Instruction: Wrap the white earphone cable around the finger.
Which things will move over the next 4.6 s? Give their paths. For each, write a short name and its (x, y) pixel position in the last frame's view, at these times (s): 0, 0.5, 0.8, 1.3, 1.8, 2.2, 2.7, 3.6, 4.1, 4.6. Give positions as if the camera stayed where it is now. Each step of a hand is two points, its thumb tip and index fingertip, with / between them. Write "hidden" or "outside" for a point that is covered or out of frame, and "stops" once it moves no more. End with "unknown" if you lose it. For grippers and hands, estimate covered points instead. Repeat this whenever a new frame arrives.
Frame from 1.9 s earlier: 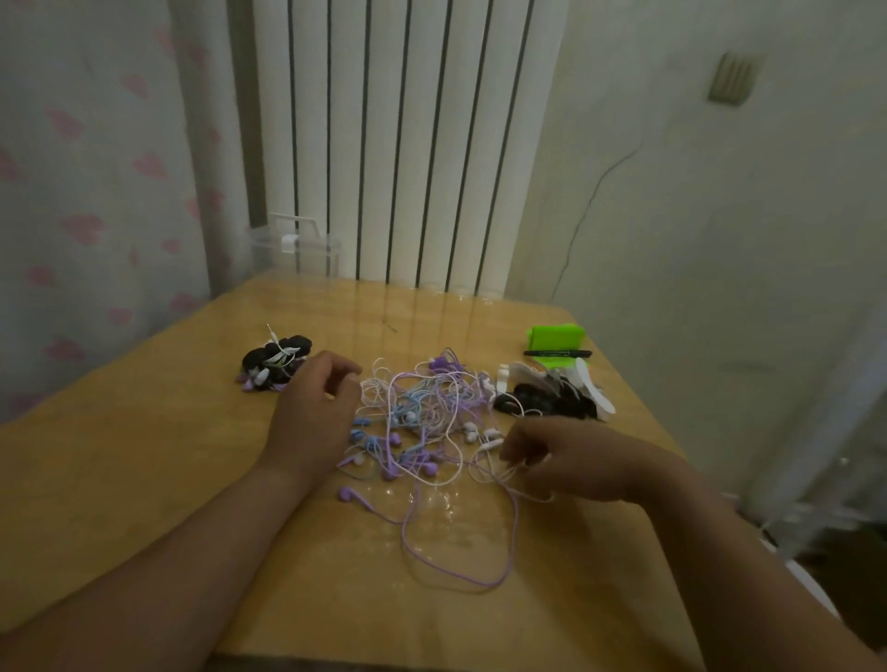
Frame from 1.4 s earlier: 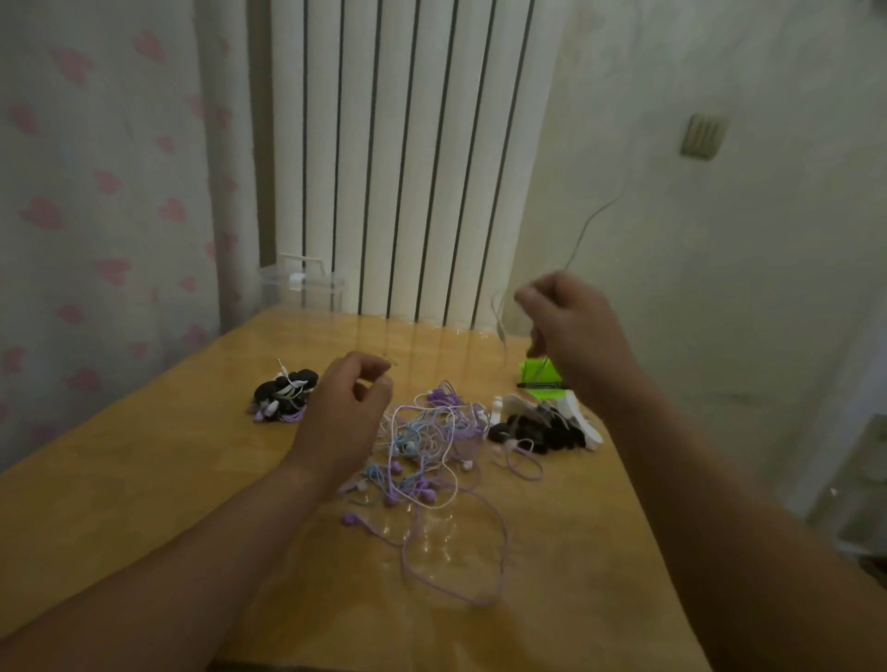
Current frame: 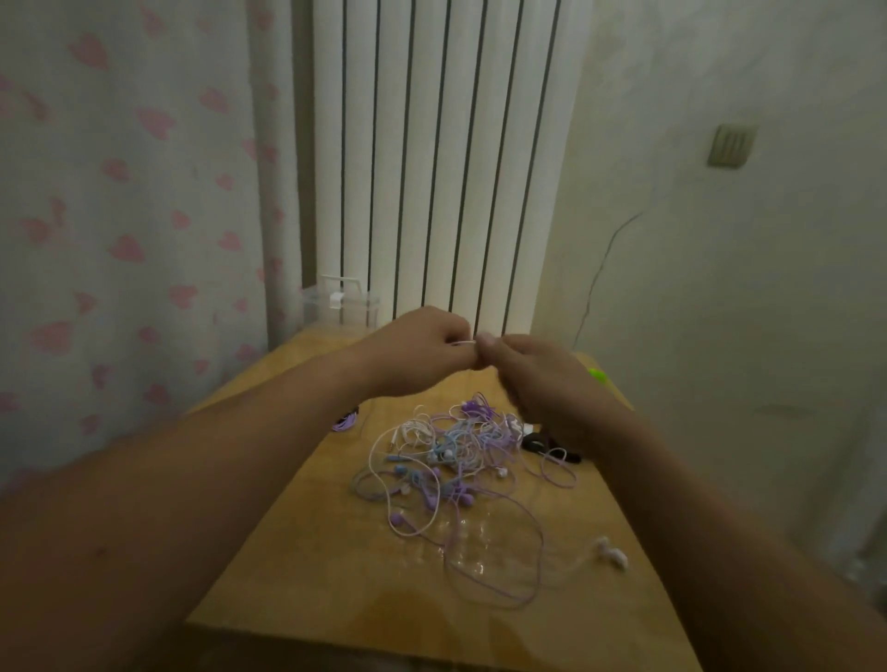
white earphones: (468, 344) (545, 321) (412, 330) (491, 264) (437, 344) (448, 402) (375, 362) (398, 507) (419, 508) (438, 522)
left hand: (480, 348)/(468, 367) (353, 290)/(356, 333) (411, 282)/(406, 304) (454, 336)/(447, 298) (345, 383)/(334, 405) (373, 372)/(364, 351) (347, 338)/(327, 366) (450, 367)/(461, 384) (462, 405)/(473, 423) (467, 421)/(464, 442)
right hand: (483, 336)/(474, 369) (674, 322)/(668, 348) (477, 367)/(474, 368) (501, 247)/(481, 281) (498, 377)/(476, 377) (450, 393)/(441, 395) (527, 405)/(531, 415) (466, 359)/(468, 359) (467, 373)/(460, 367) (480, 390)/(477, 388)

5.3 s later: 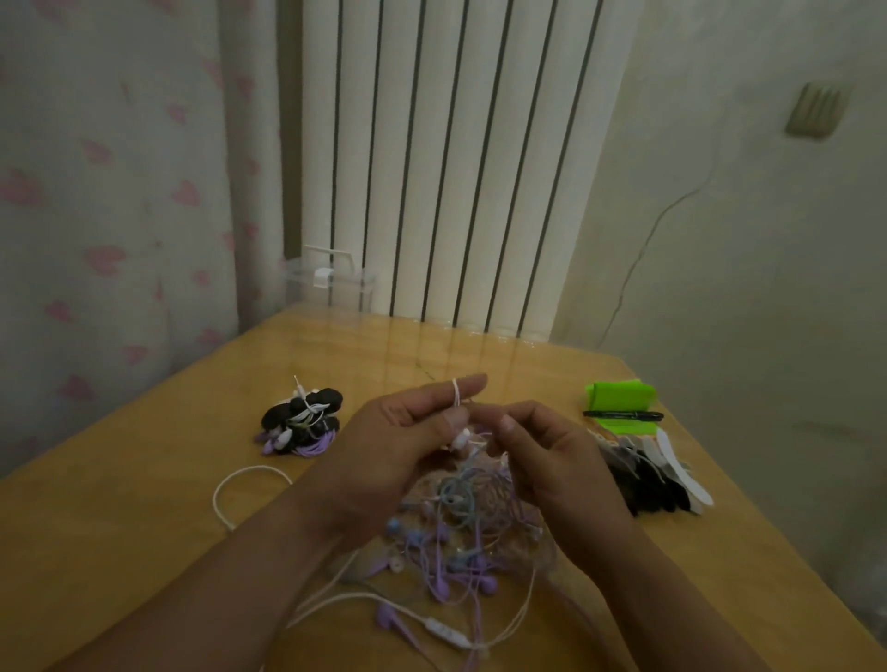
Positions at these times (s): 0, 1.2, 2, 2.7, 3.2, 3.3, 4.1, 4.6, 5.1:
white earphones: (450, 626) (469, 573) (467, 567) (474, 515) (494, 433) (481, 402) (472, 452) (463, 440) (456, 422)
left hand: (463, 416)/(483, 381) (462, 454)/(488, 449) (440, 406)/(466, 385) (460, 453)/(448, 476) (497, 417)/(507, 449) (482, 395)/(511, 398) (467, 446)/(479, 487) (468, 444)/(500, 463) (457, 430)/(485, 410)
right hand: (501, 415)/(484, 427) (487, 435)/(486, 443) (459, 442)/(440, 452) (482, 449)/(477, 434) (503, 414)/(495, 420) (495, 415)/(478, 421) (489, 433)/(478, 427) (479, 430)/(473, 439) (459, 452)/(452, 473)

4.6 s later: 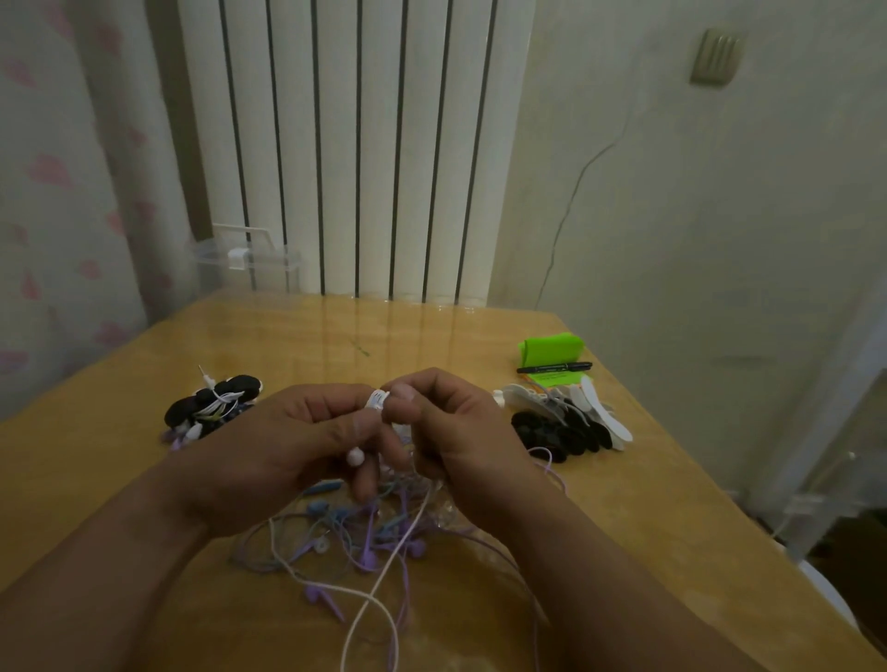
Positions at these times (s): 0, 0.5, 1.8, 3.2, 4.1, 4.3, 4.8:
white earphones: (376, 409) (372, 392) (363, 380) (352, 364) (371, 404) (389, 424) (365, 380)
left hand: (379, 412)/(414, 427) (373, 400)/(402, 376) (361, 396)/(391, 369) (346, 356)/(389, 341) (368, 406)/(398, 389) (385, 448)/(412, 461) (364, 383)/(396, 388)
right hand: (394, 397)/(389, 407) (379, 422)/(375, 444) (370, 422)/(370, 451) (378, 419)/(347, 416) (391, 413)/(399, 431) (398, 416)/(403, 421) (381, 405)/(369, 424)

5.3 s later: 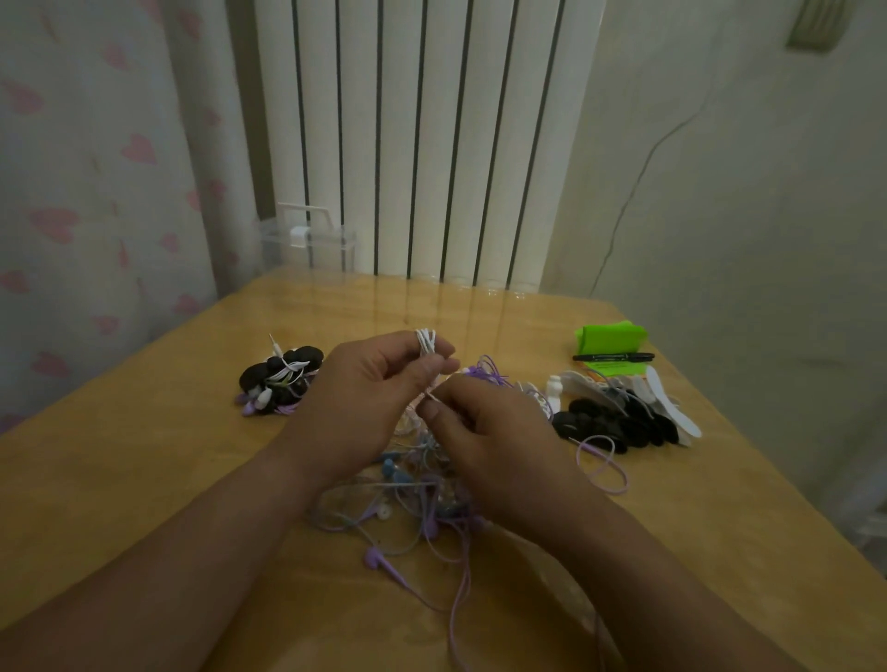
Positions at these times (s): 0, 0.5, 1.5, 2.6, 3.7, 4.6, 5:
white earphones: (425, 348) (471, 398) (429, 349) (430, 350) hidden (475, 386) (472, 401)
left hand: (430, 360)/(447, 351) (465, 406)/(479, 438) (424, 356)/(451, 358) (434, 361)/(458, 359) (468, 372)/(482, 413) (472, 379)/(506, 393) (482, 396)/(508, 404)
right hand: (428, 403)/(433, 431) (478, 368)/(481, 369) (434, 402)/(420, 418) (439, 403)/(427, 402) (478, 356)/(474, 382) (502, 335)/(459, 382) (488, 348)/(460, 379)

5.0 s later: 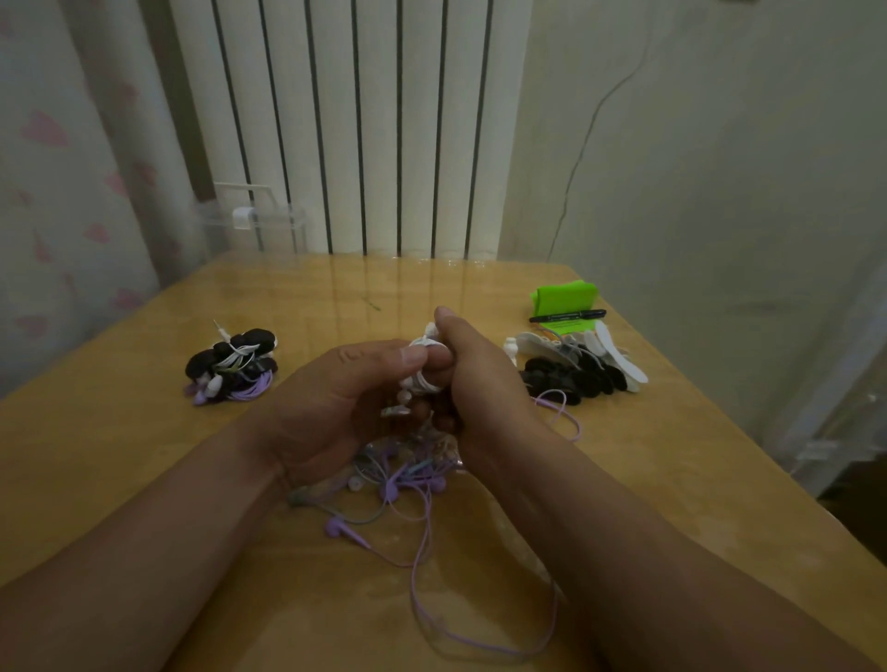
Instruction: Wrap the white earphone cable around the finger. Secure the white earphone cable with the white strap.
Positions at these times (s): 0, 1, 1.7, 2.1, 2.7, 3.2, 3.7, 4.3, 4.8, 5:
white earphones: (421, 366) (401, 363) (403, 344) (416, 349) (402, 340) (396, 354) (371, 339) (384, 337) (367, 309) (370, 309)
white strap: (510, 351) (510, 351) (510, 351) (510, 351) (510, 351) (510, 351) (510, 351) (455, 358) (391, 367) (400, 360)
left hand: (428, 359)/(455, 365) (416, 349)/(417, 376) (410, 342)/(408, 345) (431, 348)/(430, 354) (418, 345)/(419, 345) (391, 332)/(406, 349) (356, 324)/(366, 337) (367, 325)/(377, 330) (356, 309)/(363, 311) (358, 308)/(367, 308)
right hand: (434, 313)/(409, 346) (416, 334)/(405, 358) (428, 312)/(417, 331) (446, 300)/(436, 327) (428, 300)/(429, 321) (416, 314)/(411, 341) (535, 289)/(520, 288) (514, 319)/(527, 324) (392, 363)/(387, 364) (409, 361)/(404, 363)

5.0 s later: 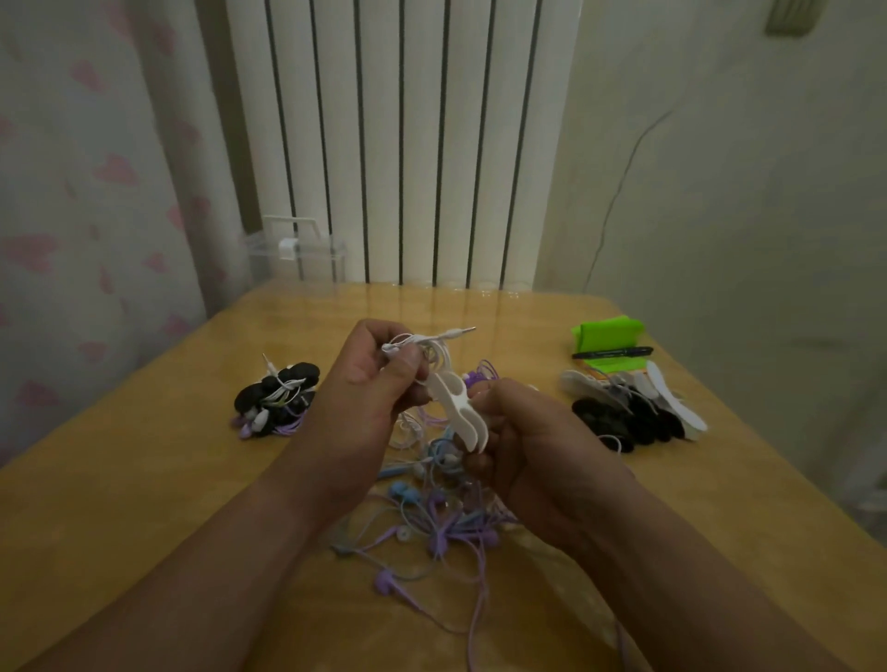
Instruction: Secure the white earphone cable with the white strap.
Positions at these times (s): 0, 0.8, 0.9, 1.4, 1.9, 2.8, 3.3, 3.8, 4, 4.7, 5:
white earphones: (424, 351) (432, 359) (430, 361) (447, 380) (448, 382) (484, 376) (493, 378) (459, 387) (449, 389) (443, 393) (460, 413)
white strap: (456, 406) (461, 420) (459, 425) (472, 425) (479, 423) (492, 394) (502, 394) (466, 406) (460, 402) (475, 409) (489, 403)
left hand: (411, 349)/(421, 350) (417, 352)/(423, 352) (417, 353)/(423, 352) (442, 371)/(447, 380) (443, 375)/(451, 381) (468, 380)/(471, 381) (475, 391)/(476, 386) (443, 378)/(461, 396) (431, 381)/(448, 396) (447, 398)/(460, 404) (453, 389)/(470, 393)
right hand: (463, 406)/(460, 410) (449, 393)/(470, 396) (441, 399)/(452, 397) (462, 401)/(448, 404) (473, 390)/(476, 389) (484, 364)/(491, 350) (508, 364)/(502, 349) (481, 374)/(471, 379) (454, 413)/(455, 397) (450, 419)/(462, 412) (480, 382)/(480, 394)

